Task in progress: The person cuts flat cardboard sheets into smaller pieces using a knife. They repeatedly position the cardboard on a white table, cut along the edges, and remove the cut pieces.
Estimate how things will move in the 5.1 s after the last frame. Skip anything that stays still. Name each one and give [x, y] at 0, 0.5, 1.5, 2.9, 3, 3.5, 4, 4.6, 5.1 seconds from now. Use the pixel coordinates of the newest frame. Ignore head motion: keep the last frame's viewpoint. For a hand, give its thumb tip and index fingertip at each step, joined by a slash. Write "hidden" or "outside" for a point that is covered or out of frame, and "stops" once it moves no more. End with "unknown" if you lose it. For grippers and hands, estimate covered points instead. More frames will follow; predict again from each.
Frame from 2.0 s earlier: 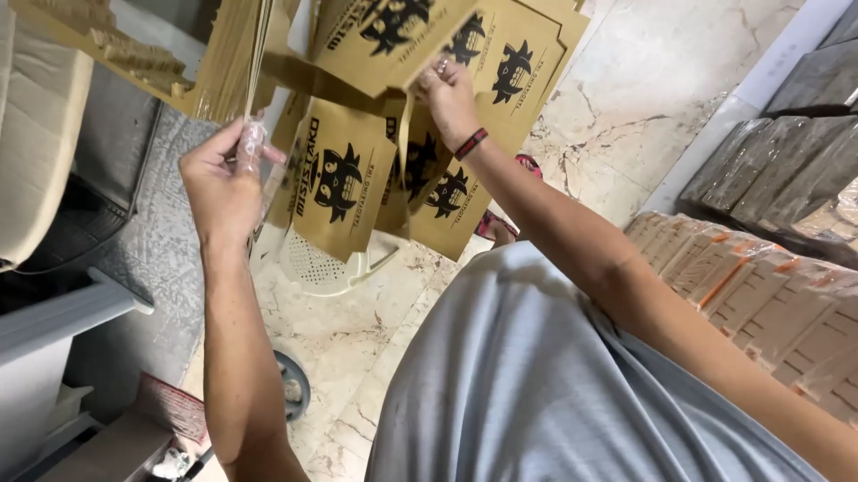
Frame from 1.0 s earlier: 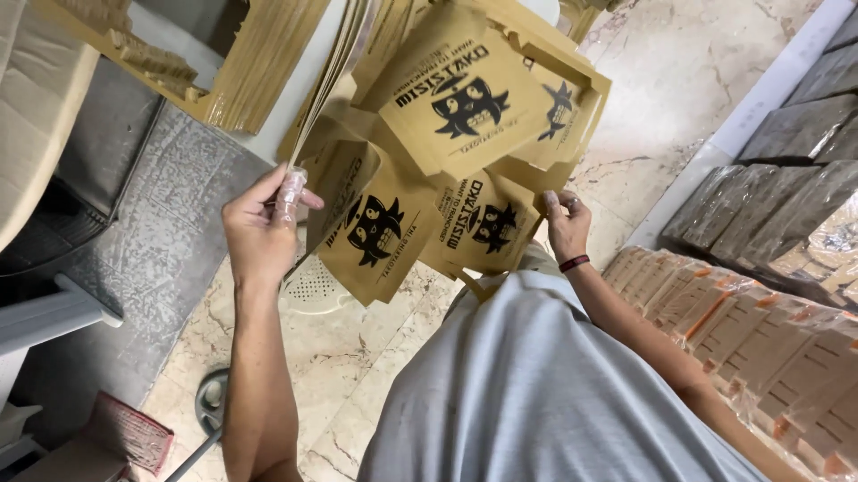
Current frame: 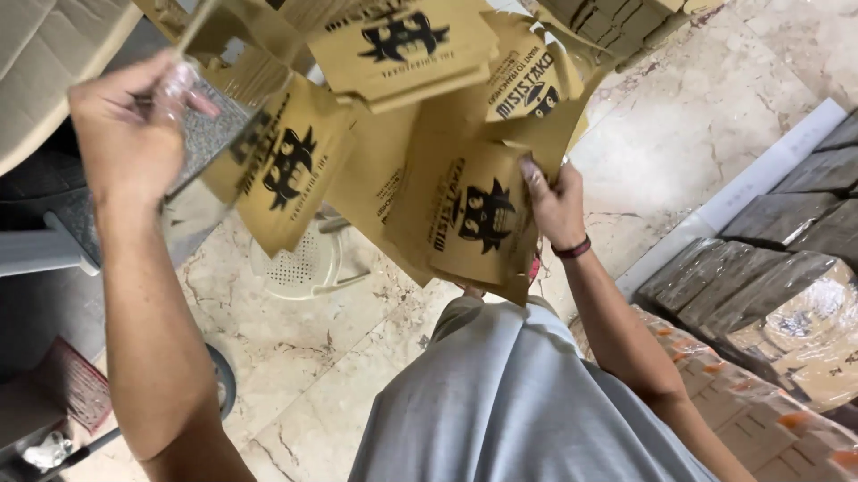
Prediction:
bunch of printed die-cut cardboard sheets: [315, 94] [418, 137] [401, 158] [422, 143] [421, 139] [415, 138] [407, 132] [409, 138] [404, 140]
loose printed cardboard sheet: [476, 174] [619, 170] hidden hidden hidden hidden hidden hidden hidden
left hand: [188, 79]/[188, 51] [379, 166]/[378, 141] [470, 242]/[468, 221] [379, 239]/[365, 238] [378, 238]/[365, 237] [376, 240]/[355, 243] [364, 237]/[351, 240] [362, 240]/[348, 236] [358, 240]/[350, 243]
right hand: [524, 162]/[535, 185] [699, 175]/[706, 175] unknown

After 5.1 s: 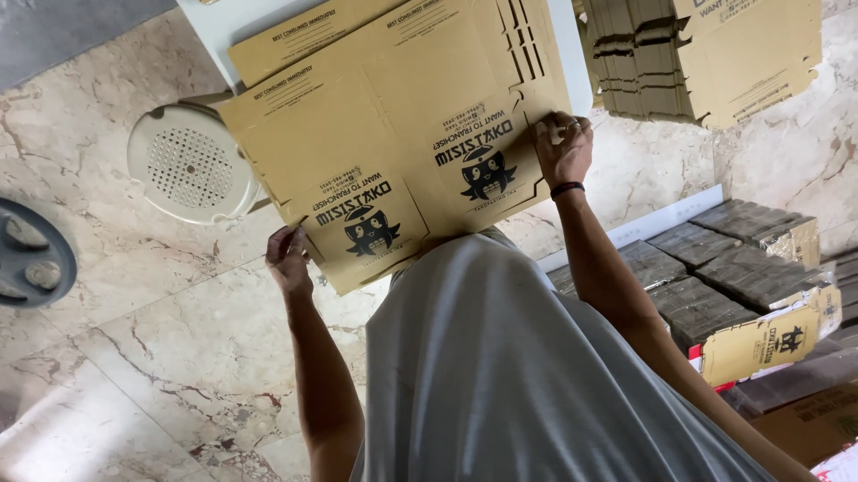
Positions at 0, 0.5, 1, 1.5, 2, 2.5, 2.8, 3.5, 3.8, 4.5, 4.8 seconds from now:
bunch of printed die-cut cardboard sheets: [391, 137] [386, 137] [377, 139] [369, 144] [373, 144] [391, 137] [397, 134] [396, 128] [394, 129] [383, 135] [383, 135]
left hand: [301, 228]/[290, 228] [300, 223]/[288, 223] [304, 236]/[288, 226] [289, 246]/[283, 236] [301, 236]/[290, 223] [310, 224]/[295, 210] [317, 222]/[305, 210] [317, 226]/[306, 215] [316, 229]/[307, 220] [303, 229]/[291, 216] [303, 231]/[290, 219]
right hand: [540, 128]/[556, 120] [520, 141]/[534, 139] [510, 139]/[521, 136] [507, 138]/[524, 117] [512, 142]/[513, 143] [543, 120]/[544, 117] [551, 107]/[554, 113] [534, 129]/[552, 118] [524, 121]/[543, 118] [568, 184]/[579, 191] [557, 183]/[571, 173]

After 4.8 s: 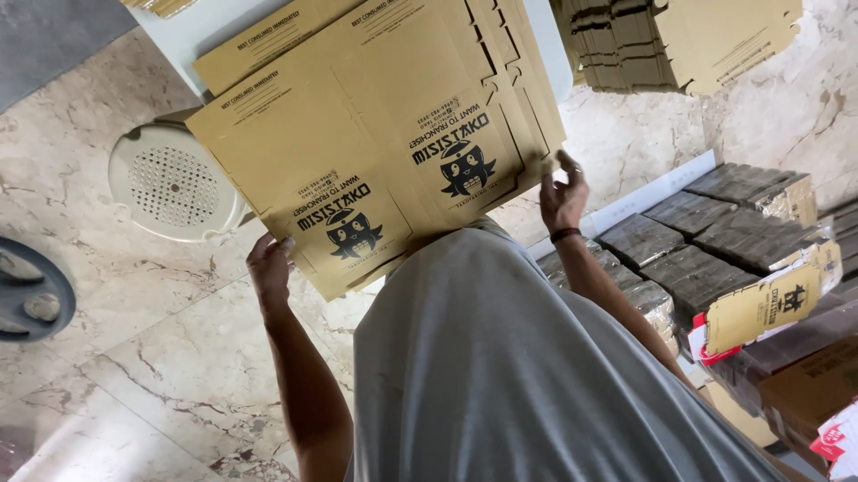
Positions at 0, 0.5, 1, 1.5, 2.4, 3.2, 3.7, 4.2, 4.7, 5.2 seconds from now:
bunch of printed die-cut cardboard sheets: [362, 134] [363, 132] [356, 139] [350, 141] [344, 154] [347, 152] [365, 147] [391, 142] [398, 128] [391, 117]
left hand: [292, 239]/[278, 228] [293, 239]/[281, 228] [284, 243]/[270, 230] [287, 247]/[272, 232] [265, 246]/[257, 239] [273, 249]/[259, 230] [287, 252]/[272, 237] [299, 253]/[284, 237] [324, 224]/[305, 214] [297, 122]/[250, 82]
right hand: [544, 166]/[557, 153] [519, 152]/[534, 141] [506, 158]/[522, 148] [542, 182]/[538, 186] [538, 191]/[510, 210] [487, 145]/[484, 130] [514, 126]/[516, 114] [560, 113]/[559, 101] [542, 118]/[554, 102] [547, 131]/[567, 123]

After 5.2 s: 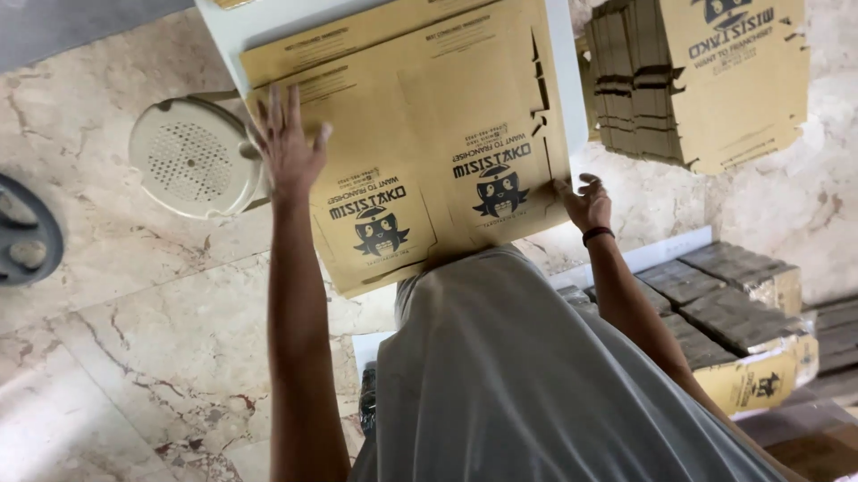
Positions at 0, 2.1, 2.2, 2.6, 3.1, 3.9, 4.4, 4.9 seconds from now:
bunch of printed die-cut cardboard sheets: [413, 141] [436, 184] [436, 185] [428, 191] [422, 196] [419, 192] [415, 153] [420, 143]
right hand: [555, 183]/[575, 179] [405, 263]/[414, 269] [400, 266]/[407, 270] [400, 270]/[414, 280] [404, 273]/[417, 278] [363, 275]/[356, 282] [334, 292]/[349, 291] [353, 237]/[380, 241]

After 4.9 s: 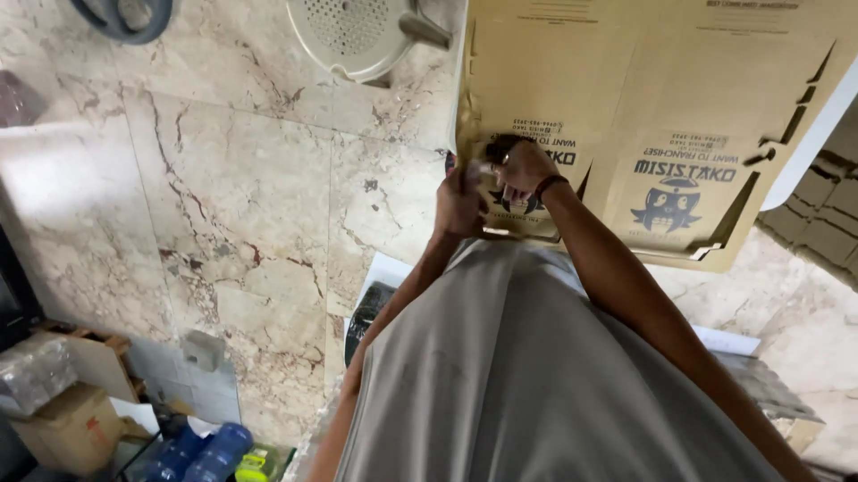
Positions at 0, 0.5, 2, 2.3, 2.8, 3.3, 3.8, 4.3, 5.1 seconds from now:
bunch of printed die-cut cardboard sheets: [623, 114] [628, 112] [617, 80] [616, 81] [604, 76] [609, 101] [610, 96] [626, 110] [613, 124]
left hand: [481, 165]/[482, 170] [475, 136]/[485, 158] [475, 110]/[478, 130] [462, 109]/[470, 131] [442, 89]/[462, 105] [461, 99]/[476, 94] [437, 101]/[467, 126] [462, 151]/[465, 163] [467, 205]/[476, 209]
right hand: [483, 172]/[509, 191] [478, 128]/[500, 154] [465, 117]/[493, 137] [461, 111]/[483, 136] [460, 101]/[479, 130] [487, 114]/[480, 97] [471, 84]/[475, 92] [538, 128]/[545, 123] [600, 191]/[596, 208]

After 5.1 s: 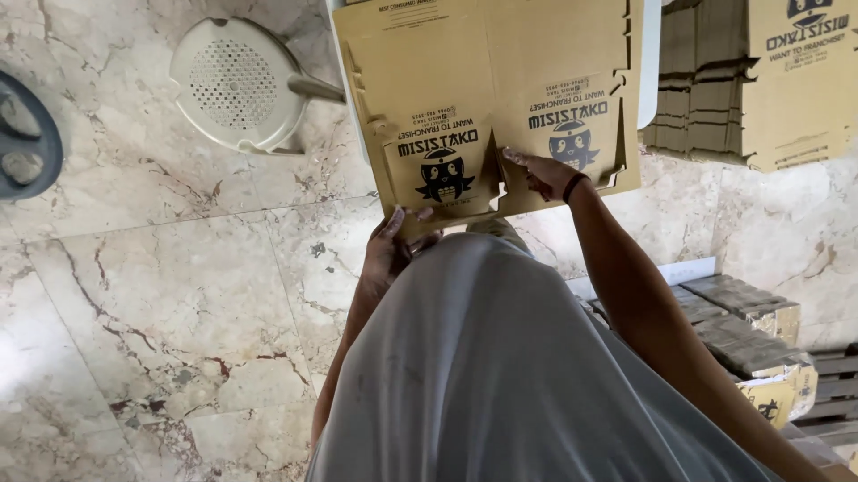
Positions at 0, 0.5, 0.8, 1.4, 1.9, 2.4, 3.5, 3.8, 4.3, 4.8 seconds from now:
bunch of printed die-cut cardboard sheets: [493, 94] [501, 76] [503, 72] [499, 78] [499, 79] [497, 79] [501, 82] [504, 76] [508, 85] [517, 93]
left hand: [402, 205]/[412, 207] [481, 98]/[448, 45] [466, 106]/[448, 42] [465, 114]/[445, 50] [466, 118]/[447, 56] [479, 91]/[434, 28] [450, 116]/[449, 52] [482, 97]/[477, 117] [508, 93]/[502, 123] [516, 96]/[516, 116]
right hand: [510, 155]/[516, 174] [504, 129]/[491, 153] [508, 121]/[491, 136] [500, 107]/[485, 131] [508, 101]/[494, 127] [493, 109]/[483, 131] [512, 96]/[497, 124] [497, 133]/[498, 152] [524, 101]/[546, 122] [522, 100]/[547, 116]

